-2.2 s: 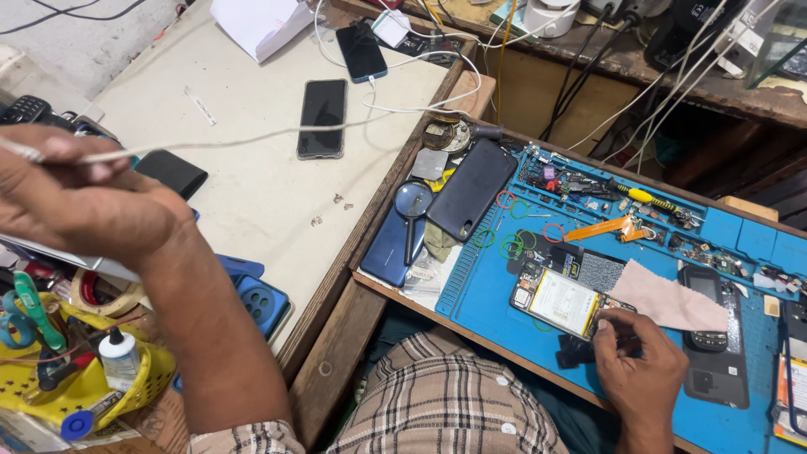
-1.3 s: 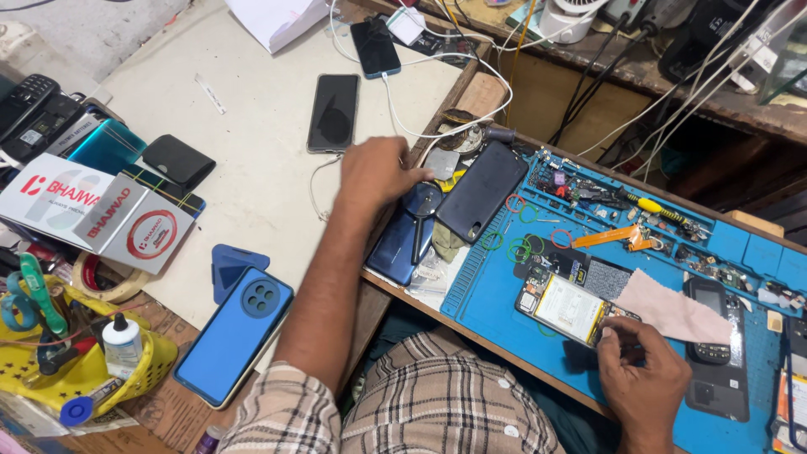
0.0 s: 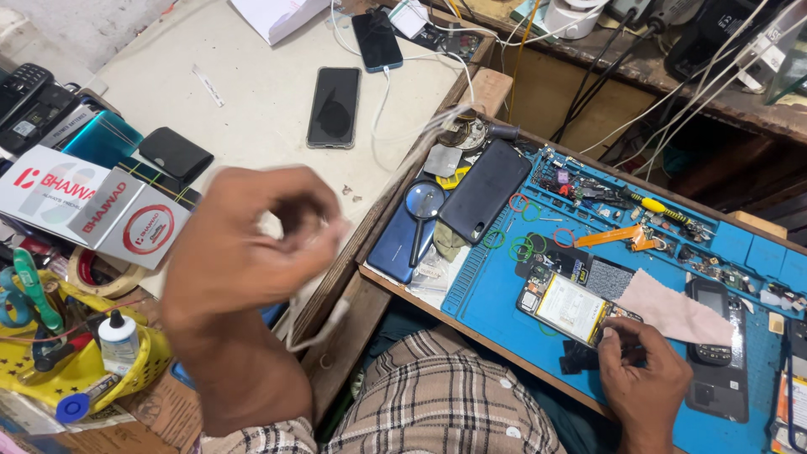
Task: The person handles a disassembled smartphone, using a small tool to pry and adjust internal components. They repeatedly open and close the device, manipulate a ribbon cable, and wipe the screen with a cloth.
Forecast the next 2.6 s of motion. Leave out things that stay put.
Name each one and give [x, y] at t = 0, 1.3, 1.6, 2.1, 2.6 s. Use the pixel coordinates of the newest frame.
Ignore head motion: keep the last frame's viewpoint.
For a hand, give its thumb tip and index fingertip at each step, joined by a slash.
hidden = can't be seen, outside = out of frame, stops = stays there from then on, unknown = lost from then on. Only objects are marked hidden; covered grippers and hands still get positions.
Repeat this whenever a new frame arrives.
white charging cable: [359, 221] [264, 119] [315, 242] [573, 279] [620, 136]
left hand: [341, 225]/[336, 223] [74, 177]/[102, 189] [175, 173]/[176, 179] [248, 142]/[228, 134] [590, 114]/[587, 119]
right hand: [609, 331]/[614, 321] [502, 296]/[504, 285] [440, 221]/[454, 169] [539, 73]/[534, 55] [545, 210]/[535, 200]

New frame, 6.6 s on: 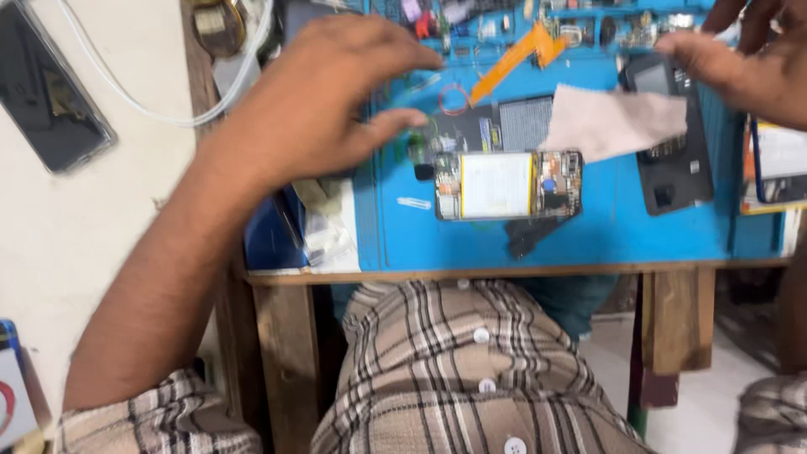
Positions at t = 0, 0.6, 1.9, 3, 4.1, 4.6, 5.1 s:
disassembled smartphone: [507, 185] [498, 198] [369, 90] [358, 86] [463, 183] [468, 204] [470, 212]
small thin metal pry tool: [414, 203] hidden hidden [406, 219] [558, 180] [544, 160] [534, 165]
left hand: [415, 127]/[428, 63] [494, 240]/[532, 179] [273, 64]/[387, 38] [268, 65]/[366, 37] [464, 175]/[487, 124] [491, 184]/[508, 150] [488, 190]/[512, 157]
right hand: [637, 65]/[662, 25] [674, 183]/[689, 165] [414, 216]/[400, 200] [416, 235]/[408, 221] [562, 195]/[563, 170] [565, 166]/[568, 155] [544, 174]/[547, 164]

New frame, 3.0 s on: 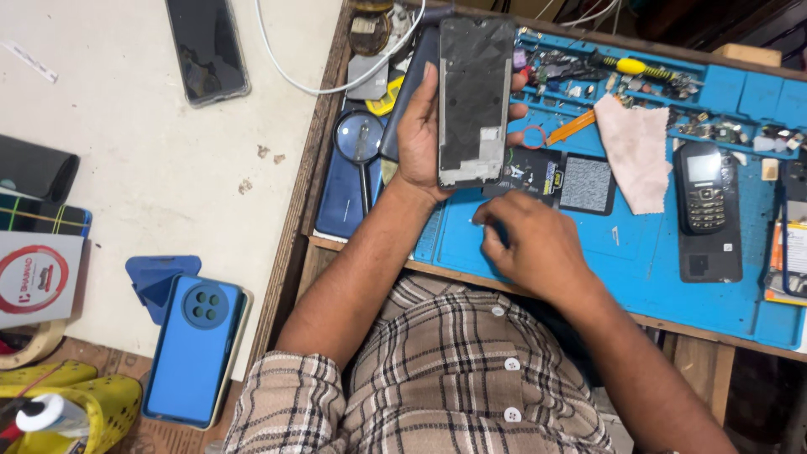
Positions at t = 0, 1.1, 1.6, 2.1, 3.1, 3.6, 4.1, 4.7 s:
disassembled smartphone: [474, 103] [542, 204] [550, 222] [548, 231] [545, 234] [555, 237] [556, 235] [564, 237]
small thin metal pry tool: [477, 223] [626, 219] [629, 197] [616, 202] [609, 199] [609, 215] [598, 224] [606, 215]
left hand: [423, 65]/[503, 64] [548, 188]/[571, 158] [564, 207]/[579, 188] [556, 214]/[580, 195] [555, 217]/[574, 206] [567, 221]/[583, 203] [569, 221]/[584, 205] [573, 226]/[584, 201]
right hand: [486, 235]/[482, 222] [625, 229]/[629, 209] [630, 208]/[635, 198] [607, 214]/[612, 205] [602, 215]/[606, 206] [599, 227]/[607, 222] stops

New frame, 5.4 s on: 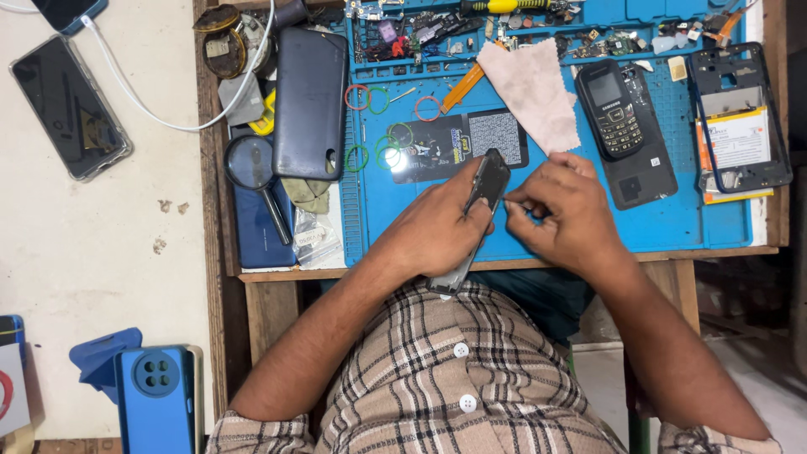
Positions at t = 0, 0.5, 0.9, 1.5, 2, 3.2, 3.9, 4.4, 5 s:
small thin metal pry tool: [503, 198] [509, 188] [508, 184] [508, 185] [509, 177] [535, 161] [511, 167] [510, 175] [509, 181]
left hand: [483, 205]/[492, 165] [481, 207]/[493, 175] [483, 205]/[492, 165] [483, 208]/[490, 163] [482, 207]/[491, 166] [470, 196]/[488, 167] [467, 203]/[480, 161] [477, 203]/[486, 167] [475, 213]/[489, 168]
right hand: [515, 199]/[520, 194] [515, 197]/[522, 188] [513, 190]/[520, 183] [513, 193]/[519, 186] [513, 190]/[519, 183] [546, 166]/[544, 153] [526, 172]/[524, 156] [522, 184]/[518, 180] [513, 191]/[522, 188]

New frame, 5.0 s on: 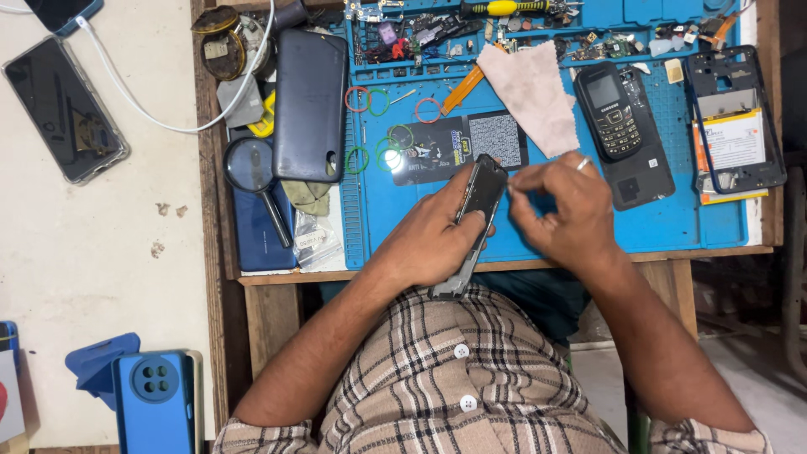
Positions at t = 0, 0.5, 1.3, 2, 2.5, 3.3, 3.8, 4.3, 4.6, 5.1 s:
disassembled smartphone: [470, 224] [469, 227] [470, 224] [485, 212] [479, 214] [461, 161] [475, 169] [483, 158] [527, 175] [497, 221]
small thin metal pry tool: [509, 183] [537, 168] [495, 208] [504, 198] [483, 272] [560, 189] [546, 167] [556, 172] [614, 165] hidden
left hand: [476, 215]/[490, 169] [474, 214]/[485, 167] [476, 211]/[484, 159] [485, 209]/[492, 139] [480, 209]/[487, 142] [456, 152]/[447, 100] [473, 167]/[480, 114] [467, 182]/[470, 123] [392, 193]/[467, 120] [413, 160]/[473, 173]
right hand: [513, 193]/[523, 190] [536, 169]/[547, 165] [502, 218]/[509, 215] [508, 208]/[515, 210] [485, 283]/[491, 282] [569, 190]/[579, 183] [557, 186]/[551, 172] [561, 186]/[552, 176] [620, 177]/[607, 167] [590, 192]/[575, 183]

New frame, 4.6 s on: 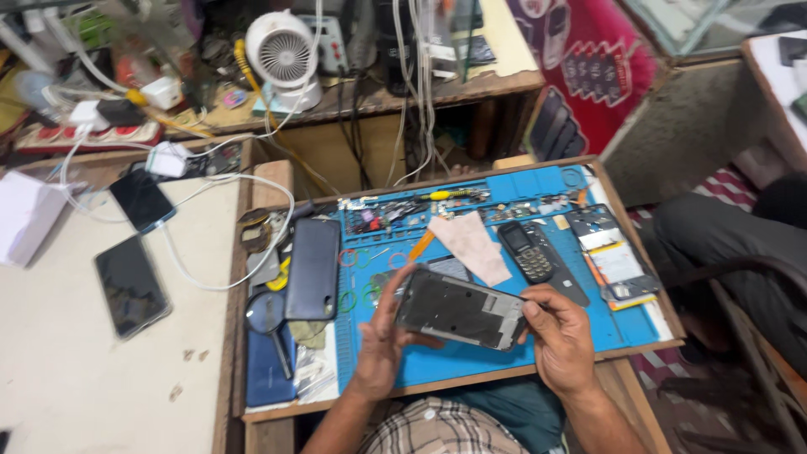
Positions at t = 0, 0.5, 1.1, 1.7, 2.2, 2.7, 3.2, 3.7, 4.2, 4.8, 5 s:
disassembled smartphone: [460, 309] [454, 353] [429, 318] [433, 333] [439, 316] [438, 316] [438, 311] [453, 312] [454, 306] [448, 321] [448, 322]
small thin metal pry tool: [522, 300] hidden hidden hidden [488, 333] [486, 353] [492, 338] [413, 323] [406, 331] [468, 274] [470, 273]
left hand: [365, 321]/[414, 277] [388, 313]/[436, 321] [400, 305]/[433, 305] [413, 308]/[449, 311] [409, 296]/[450, 293] [409, 299]/[448, 295] [406, 296]/[452, 296] [418, 301]/[447, 305] [421, 299]/[449, 300] [418, 301]/[459, 297] [418, 303]/[460, 302]
right hand: [528, 307]/[519, 302] [506, 317]/[498, 314] [523, 298]/[509, 290] [517, 306]/[508, 295] [498, 338]/[495, 332] [494, 354]/[490, 351] [501, 335]/[497, 331] [422, 329]/[418, 316] [412, 336]/[411, 324] [468, 278]/[473, 272] [470, 279]/[476, 274]

